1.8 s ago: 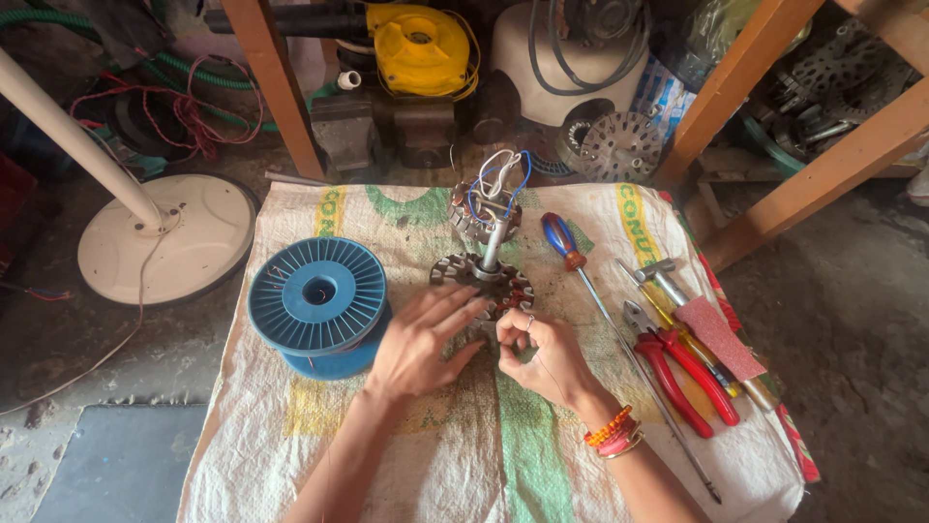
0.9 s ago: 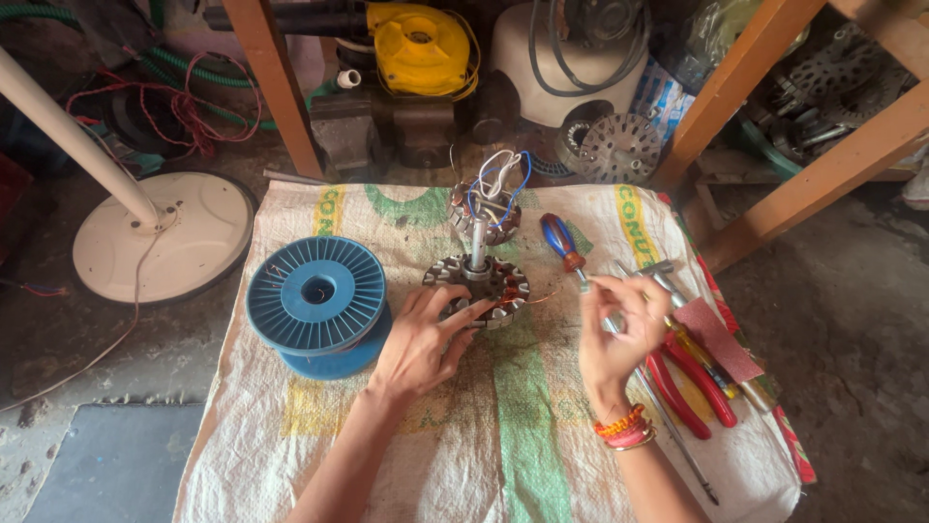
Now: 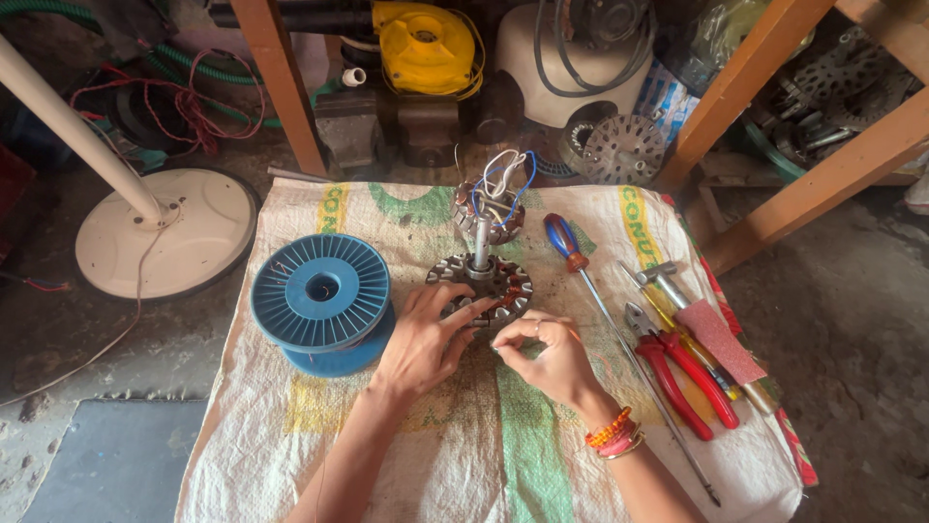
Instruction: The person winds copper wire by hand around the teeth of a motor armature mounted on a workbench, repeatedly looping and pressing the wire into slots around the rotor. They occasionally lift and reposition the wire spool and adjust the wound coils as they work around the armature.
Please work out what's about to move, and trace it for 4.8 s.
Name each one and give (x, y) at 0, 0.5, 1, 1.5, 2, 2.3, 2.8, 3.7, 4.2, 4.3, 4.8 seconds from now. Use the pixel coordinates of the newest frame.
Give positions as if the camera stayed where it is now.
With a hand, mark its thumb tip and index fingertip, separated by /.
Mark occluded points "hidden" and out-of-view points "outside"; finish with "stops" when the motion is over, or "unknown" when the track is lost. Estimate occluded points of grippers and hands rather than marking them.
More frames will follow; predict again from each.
thin copper wire strand: (495, 343) (556, 296) (558, 307) (539, 307) (490, 333) (492, 336) (505, 348) (538, 297) (497, 324) (489, 335) (565, 287)
right hand: (502, 347)/(498, 343) (572, 297)/(571, 292) (570, 308)/(583, 303) (545, 310)/(548, 278) (502, 342)/(498, 338) (506, 343)/(501, 340) (511, 351)/(511, 354) (546, 301)/(553, 278) (508, 330)/(500, 321) (501, 340)/(493, 333) (571, 293)/(568, 282)

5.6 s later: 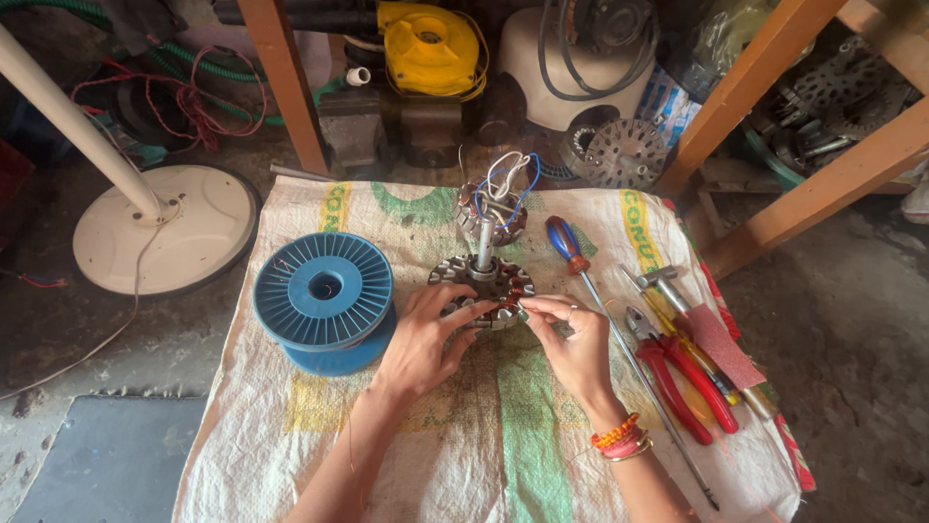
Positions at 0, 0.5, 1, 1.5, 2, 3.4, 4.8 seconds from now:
thin copper wire strand: (520, 304) (489, 331) (493, 331) (496, 338) (552, 299) (515, 334) (529, 320)
right hand: (528, 314)/(524, 298) (501, 339)/(494, 330) (508, 340)/(499, 332) (511, 344)/(503, 342) (559, 304)/(555, 306) (521, 340)/(520, 328) (533, 331)/(530, 316)

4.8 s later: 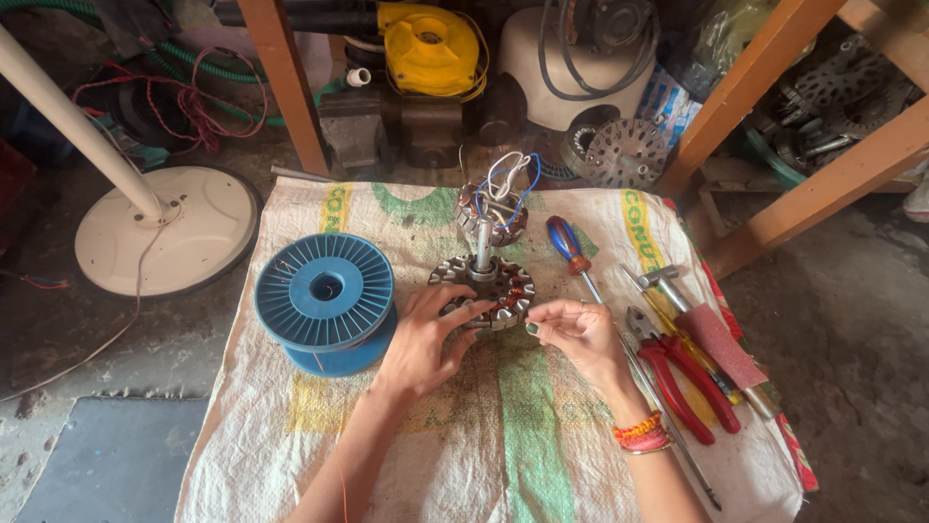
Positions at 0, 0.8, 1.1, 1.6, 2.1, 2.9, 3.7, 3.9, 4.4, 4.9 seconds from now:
thin copper wire strand: (530, 320) (533, 316) (513, 337) (498, 358) (593, 304) (508, 305) (531, 317) (556, 305) (536, 305) (501, 324)
right hand: (535, 331)/(531, 316) (540, 323)/(537, 321) (517, 342)/(510, 347) (503, 363)/(501, 364) (595, 309)/(596, 307) (515, 311)/(509, 300) (538, 322)/(540, 310) (563, 311)/(573, 297) (540, 312)/(554, 289) (513, 328)/(504, 318)

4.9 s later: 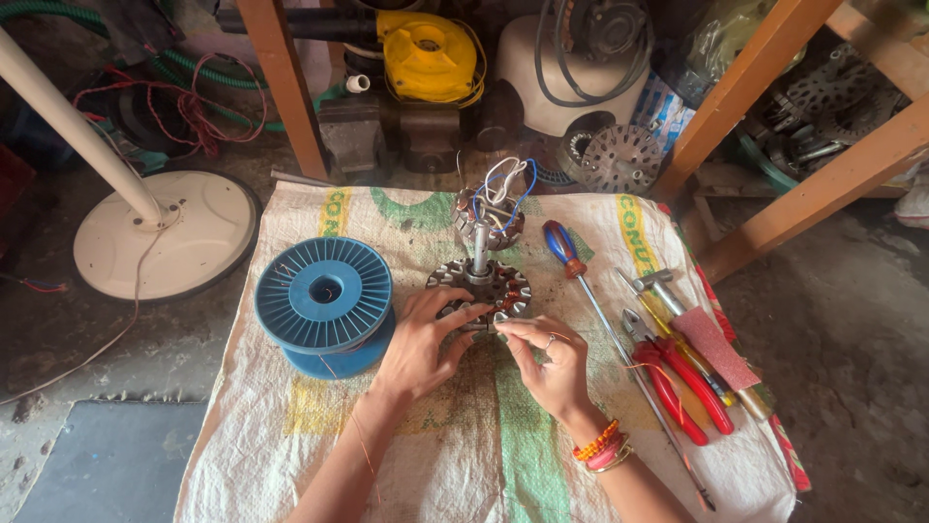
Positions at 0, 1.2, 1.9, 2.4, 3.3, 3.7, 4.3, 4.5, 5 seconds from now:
thin copper wire strand: (498, 327) (593, 296) (497, 327) (535, 309) (519, 313) (493, 343) (594, 288) (581, 282) (513, 318)
right hand: (510, 331)/(501, 321) (600, 302)/(601, 286) (509, 334)/(501, 325) (542, 317)/(535, 308) (530, 319)/(525, 306) (503, 348)/(497, 345) (594, 294)/(597, 286) (579, 296)/(582, 281) (522, 328)/(517, 319)

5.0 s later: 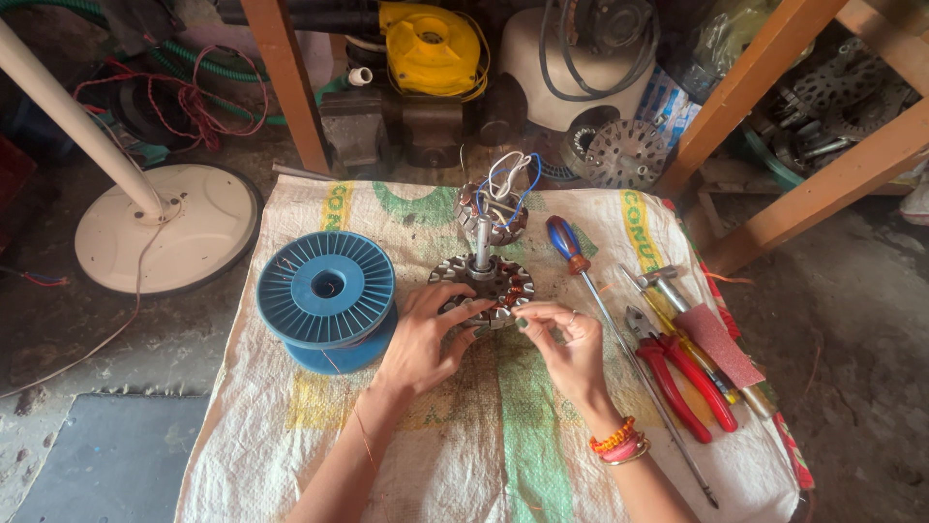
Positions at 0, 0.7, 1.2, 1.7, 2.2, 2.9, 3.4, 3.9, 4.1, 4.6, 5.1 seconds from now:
thin copper wire strand: (515, 314) (555, 301) (567, 301) (560, 311) (588, 306) (496, 326) (564, 294) (532, 306) (517, 306) (506, 328) (578, 304)
right hand: (524, 324)/(519, 315) (561, 309)/(558, 304) (575, 306)/(579, 297) (570, 314)/(570, 309) (599, 313)/(609, 309) (510, 335)/(500, 324) (570, 303)/(567, 290) (535, 314)/(543, 284) (521, 321)/(519, 302) (516, 331)/(508, 328) (590, 298)/(586, 286)

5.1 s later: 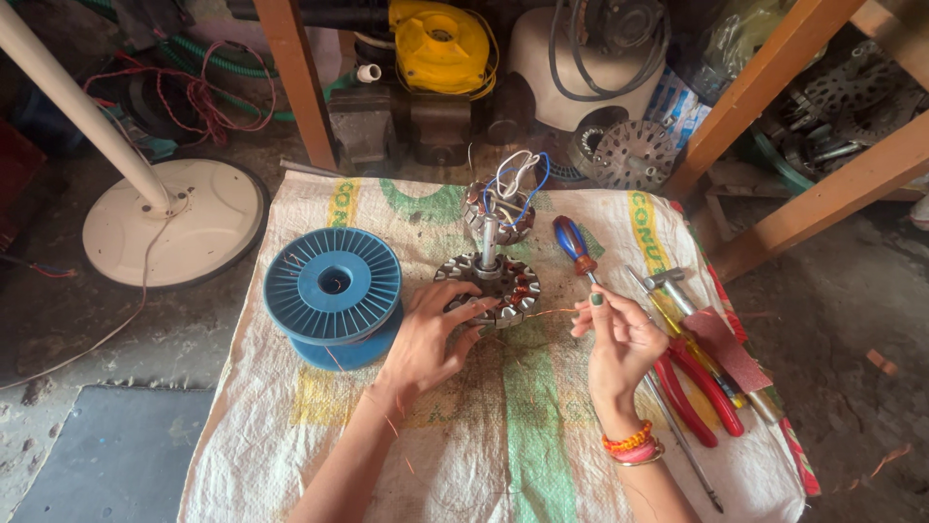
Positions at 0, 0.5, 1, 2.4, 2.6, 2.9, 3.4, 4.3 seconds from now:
thin copper wire strand: (584, 305) (535, 308) (537, 302) (510, 335) (509, 337) (507, 337) (505, 336) (497, 352)
left hand: (474, 331)/(493, 301) (481, 334)/(489, 298) (484, 345)/(492, 296) (455, 369)/(463, 379) (427, 431)/(426, 446) (308, 456)/(274, 460) (77, 361)/(44, 343) (464, 337)/(482, 307)
right hand: (595, 299)/(592, 287) (540, 320)/(540, 303) (545, 306)/(539, 304) (519, 337)/(518, 339) (516, 338)/(515, 340) (515, 338)/(512, 340) (513, 337)/(511, 340) (506, 357)/(510, 358)

